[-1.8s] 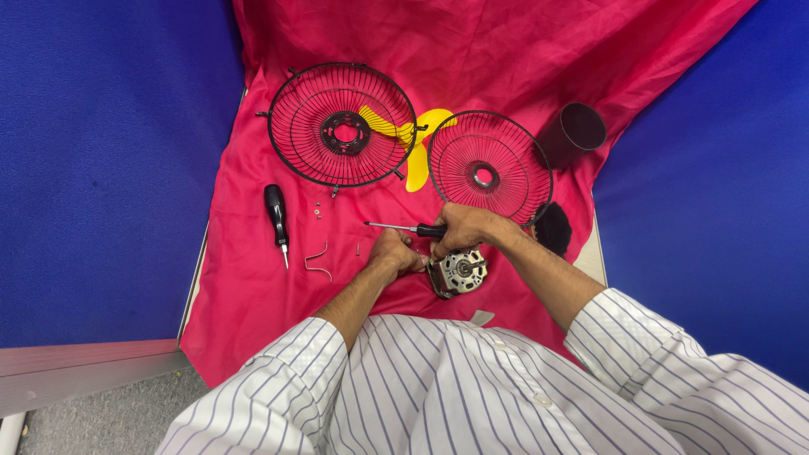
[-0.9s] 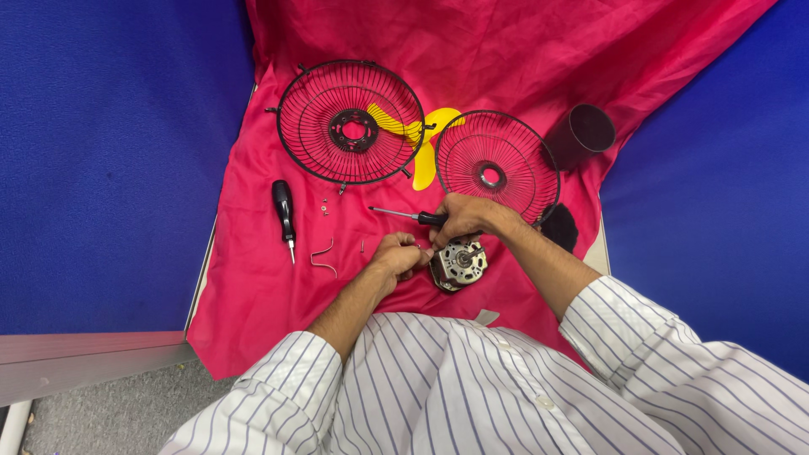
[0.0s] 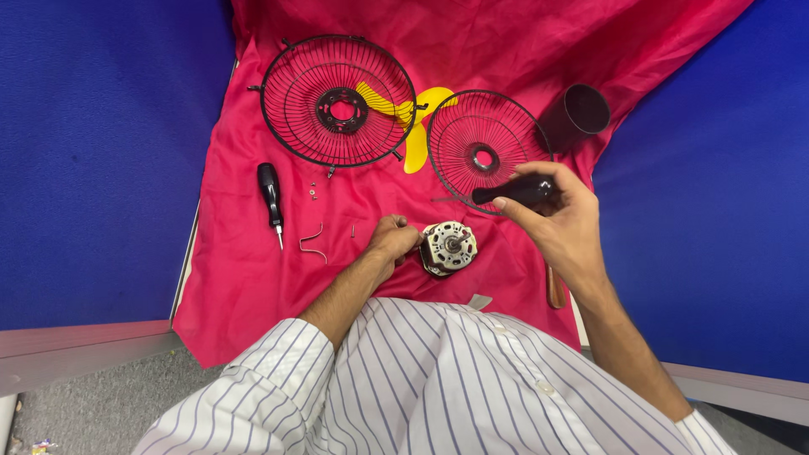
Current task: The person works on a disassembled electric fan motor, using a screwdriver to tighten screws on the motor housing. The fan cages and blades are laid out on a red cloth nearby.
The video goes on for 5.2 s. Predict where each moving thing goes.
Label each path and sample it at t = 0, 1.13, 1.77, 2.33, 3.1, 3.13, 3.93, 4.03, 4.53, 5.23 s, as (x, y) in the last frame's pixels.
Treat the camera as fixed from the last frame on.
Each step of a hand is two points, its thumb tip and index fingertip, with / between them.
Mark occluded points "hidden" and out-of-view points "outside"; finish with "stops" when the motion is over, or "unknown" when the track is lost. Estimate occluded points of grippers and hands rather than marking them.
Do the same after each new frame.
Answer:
black-handled long-shaft screwdriver: (496, 195) (475, 209) (477, 207) (465, 203) (455, 206) (453, 207) (462, 200) stops
right hand: (499, 202)/(517, 167) (474, 219)/(494, 170) (475, 218)/(493, 170) (475, 210)/(481, 158) (456, 218)/(464, 172) (451, 219)/(457, 174) (453, 202)/(478, 158) (473, 201)/(486, 159) (448, 204)/(461, 164) (455, 198)/(471, 157)

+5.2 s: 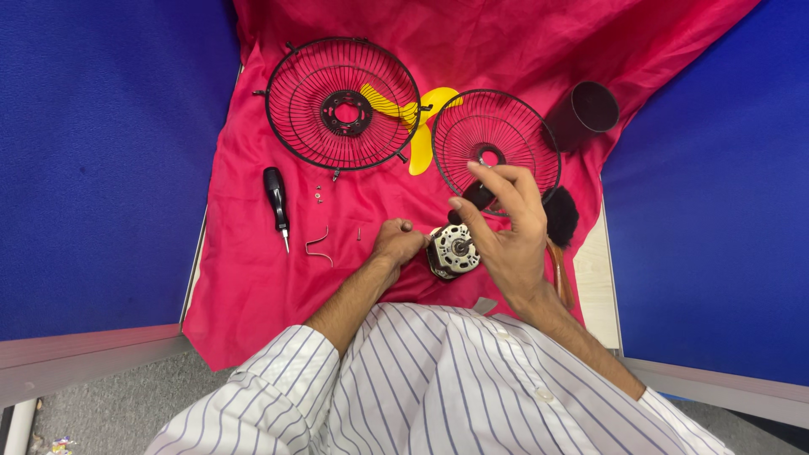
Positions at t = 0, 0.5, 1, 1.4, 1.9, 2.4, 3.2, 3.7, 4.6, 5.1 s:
right hand: (458, 205)/(475, 163) (470, 212)/(479, 166) (458, 206)/(477, 162) (461, 207)/(483, 159) (473, 214)/(490, 164) (460, 214)/(472, 171) (457, 209)/(476, 164) (473, 214)/(487, 166) stops

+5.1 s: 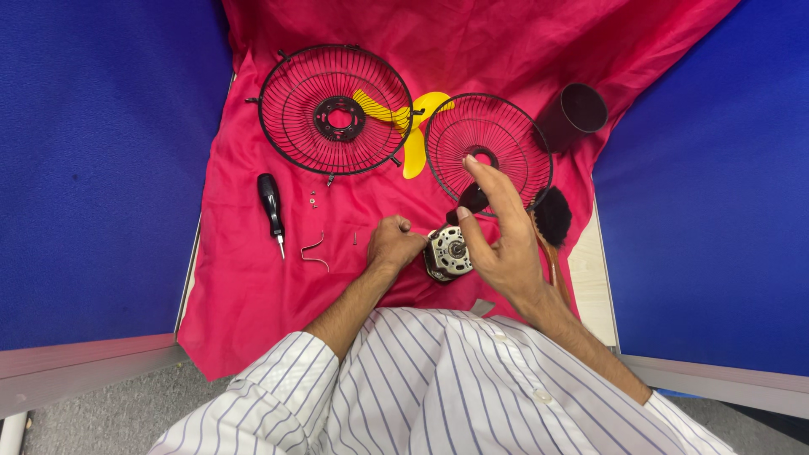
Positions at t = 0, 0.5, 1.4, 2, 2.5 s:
left hand: (421, 240)/(404, 237) (426, 237)/(426, 231) stops

